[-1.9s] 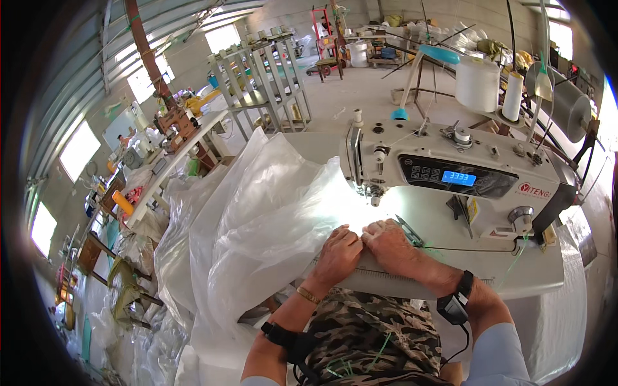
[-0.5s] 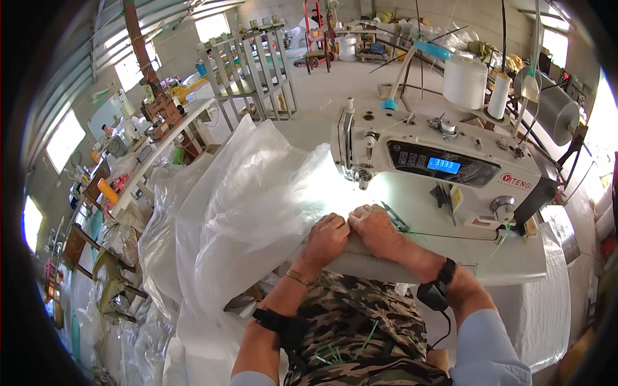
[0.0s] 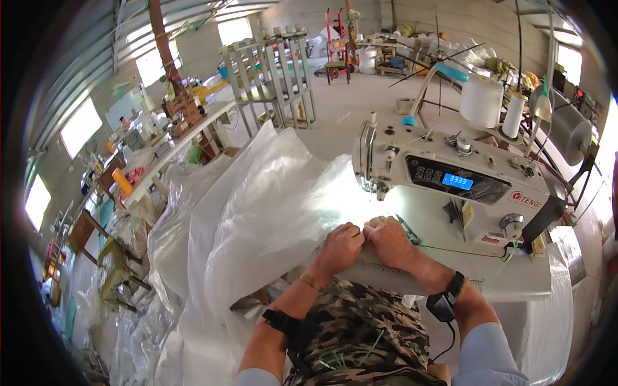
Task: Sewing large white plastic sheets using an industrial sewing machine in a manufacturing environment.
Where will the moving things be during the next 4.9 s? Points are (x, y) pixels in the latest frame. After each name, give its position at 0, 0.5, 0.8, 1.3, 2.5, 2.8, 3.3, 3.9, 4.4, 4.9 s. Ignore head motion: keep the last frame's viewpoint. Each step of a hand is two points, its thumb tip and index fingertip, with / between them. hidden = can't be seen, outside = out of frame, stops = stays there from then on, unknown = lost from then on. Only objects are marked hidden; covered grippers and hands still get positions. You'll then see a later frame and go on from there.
translucent plastic sheet: (275, 212) (276, 214) (276, 212) (280, 206) (280, 210) (286, 205) (297, 208) (293, 207) (283, 204) (279, 201)
left hand: (361, 242)/(357, 243) (362, 241)/(357, 242) (362, 241)/(357, 243) (361, 242)/(359, 243) (360, 243)/(358, 243) (362, 254)/(360, 248) (339, 242)/(346, 231) (336, 235)/(337, 234) (337, 224)/(339, 220) (344, 205)/(342, 202)
right hand: (372, 240)/(368, 233) (373, 238)/(367, 230) (374, 237)/(369, 231) (373, 239)/(368, 233) (374, 240)/(370, 234) (373, 242)/(371, 238) (379, 244)/(374, 238) (378, 241)/(371, 232) (378, 236)/(369, 224) (378, 232)/(369, 218)

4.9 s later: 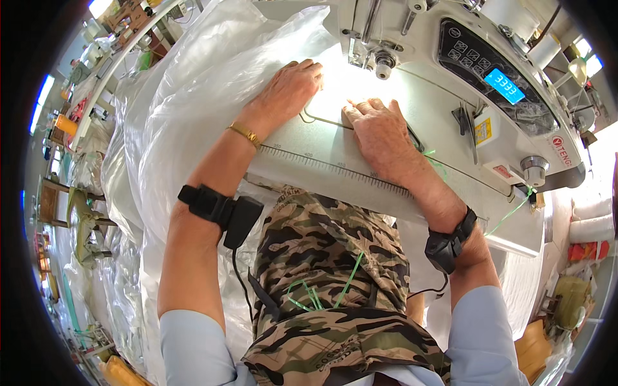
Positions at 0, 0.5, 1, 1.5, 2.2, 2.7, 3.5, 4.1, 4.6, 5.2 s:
translucent plastic sheet: (222, 87) (203, 99) (191, 99) (190, 106) (197, 101) (189, 106) (190, 109) (191, 102) (202, 92) (245, 125)
thread snips with green string: (415, 138) (415, 138) (387, 113) (353, 109) (336, 91) (392, 117) (397, 113) (396, 115) (420, 132) (420, 132)
left hand: (315, 87)/(313, 84) (308, 71)/(315, 65) (287, 71)/(284, 71) (278, 85)/(277, 84) (284, 92)/(284, 87) (285, 95)/(281, 90) (290, 96)/(284, 94) (292, 99)/(288, 99) (315, 141)/(324, 121) (280, 131)/(283, 102)
right hand: (363, 128)/(351, 108) (395, 123)/(412, 112) (391, 126)/(399, 121) (351, 116)/(361, 106) (346, 110)/(345, 110) (380, 122)/(391, 117) (391, 119)/(400, 116) (390, 124)/(399, 121) (319, 180)/(327, 157) (336, 173)/(324, 170)

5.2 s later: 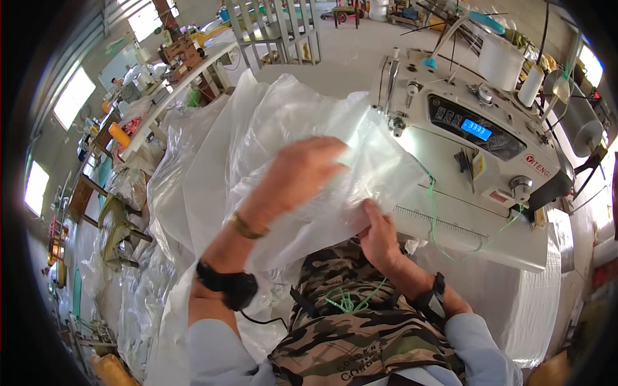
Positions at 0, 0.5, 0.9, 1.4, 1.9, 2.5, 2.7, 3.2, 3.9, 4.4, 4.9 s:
translucent plastic sheet: (309, 164) (302, 177) (294, 170) (276, 187) (297, 182) (259, 190) (287, 182) (291, 179) (290, 181) (290, 196) (282, 200)
left hand: (336, 167)/(338, 150) (229, 190)/(221, 193) (220, 178)/(221, 184) (168, 176)/(166, 176) (227, 239)/(227, 236) (174, 257)/(173, 249) (233, 289)/(229, 283) (211, 239)/(213, 242) (222, 146)/(222, 134) (218, 165)/(207, 163) (300, 142)/(305, 131)
right hand: (368, 204)/(360, 202) (382, 200)/(375, 200) (386, 196)/(382, 190) (433, 181)/(428, 174) (427, 171)/(422, 166) (418, 174)/(416, 172) (417, 172)/(413, 173) (421, 172)/(416, 172) (408, 187)/(399, 188) (393, 215)/(389, 219) (376, 204)/(363, 209)

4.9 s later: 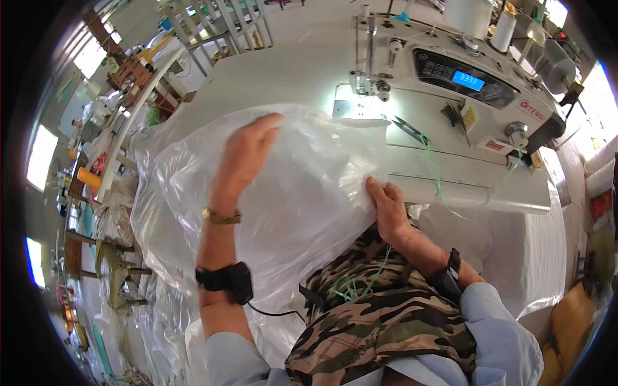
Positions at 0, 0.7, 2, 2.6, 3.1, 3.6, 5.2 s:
translucent plastic sheet: (270, 198) (252, 189) (279, 216) (252, 226) (258, 223) (263, 220) (335, 187)
white woven plastic sheet: (526, 251) (526, 251) (526, 251) (526, 251) (526, 251) (541, 264) (513, 281)
left hand: (275, 130)/(277, 117) (371, 152)/(359, 135) (333, 132)/(324, 113) (296, 126)/(295, 107) unknown
right hand: (372, 178)/(359, 186) (367, 205)/(357, 213) (385, 216)/(388, 203) (465, 271)/(467, 270) (479, 287)/(493, 276) (502, 327)/(499, 337) (509, 299)/(497, 291)

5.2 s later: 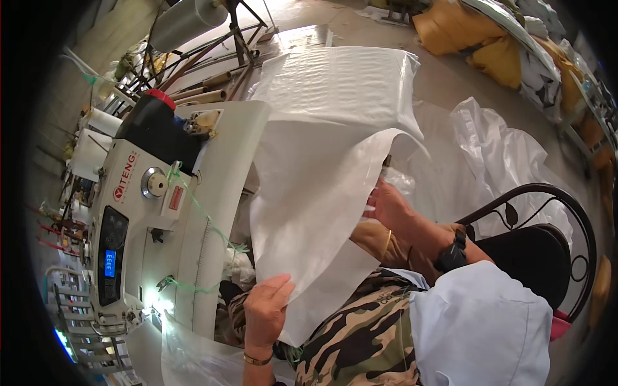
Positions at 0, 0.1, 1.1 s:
white woven plastic sheet: (319, 198) (318, 200) (257, 216)
left hand: (281, 297)/(287, 284) (286, 300)/(293, 288) (282, 298)/(245, 282)
right hand: (368, 172)/(361, 178) (375, 167)/(373, 166) (236, 330)/(228, 320)

